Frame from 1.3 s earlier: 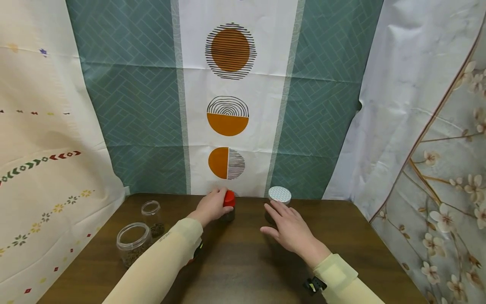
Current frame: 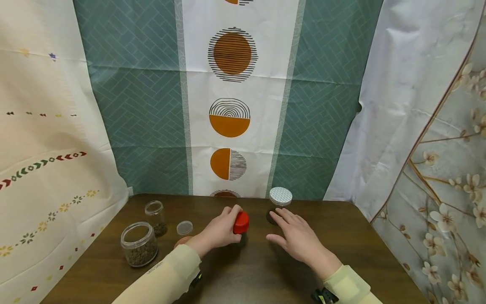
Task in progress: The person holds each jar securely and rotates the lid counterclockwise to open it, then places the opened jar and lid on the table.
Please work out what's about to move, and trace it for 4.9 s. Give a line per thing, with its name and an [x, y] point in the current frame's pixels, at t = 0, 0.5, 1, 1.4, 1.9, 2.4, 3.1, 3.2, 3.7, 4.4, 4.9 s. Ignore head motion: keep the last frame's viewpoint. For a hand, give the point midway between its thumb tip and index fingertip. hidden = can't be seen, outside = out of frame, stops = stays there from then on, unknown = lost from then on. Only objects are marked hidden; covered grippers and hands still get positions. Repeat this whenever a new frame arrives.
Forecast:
small glass jar with dark contents: [240, 236] [242, 244] [244, 252] [243, 255] [241, 256] [242, 256] [240, 255] [239, 255] [241, 252] [244, 253] [244, 254]
red screw lid: [241, 222] [242, 230] [244, 236] [244, 240] [241, 239] [243, 240] [246, 241] [247, 242] [254, 246] stops
left hand: [239, 226] [241, 234] [244, 240] [245, 245] [240, 246] [240, 251] [239, 254] [239, 254] [243, 254] stops

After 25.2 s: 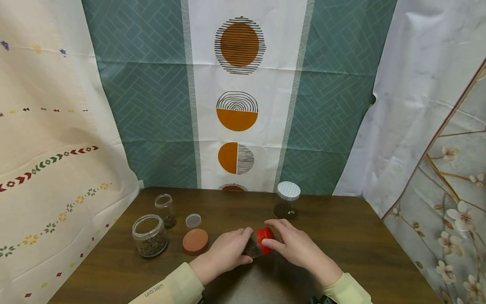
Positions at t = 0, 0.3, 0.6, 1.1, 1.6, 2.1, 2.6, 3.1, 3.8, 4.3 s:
small glass jar with dark contents: [252, 246] [252, 246] [252, 246] [252, 246] [252, 245] [251, 245] [252, 245] [251, 243] [247, 240] [245, 239]
left hand: [250, 250] [250, 250] [250, 250] [250, 250] [249, 250] [249, 250] [248, 250] [247, 249] [243, 245] [242, 245]

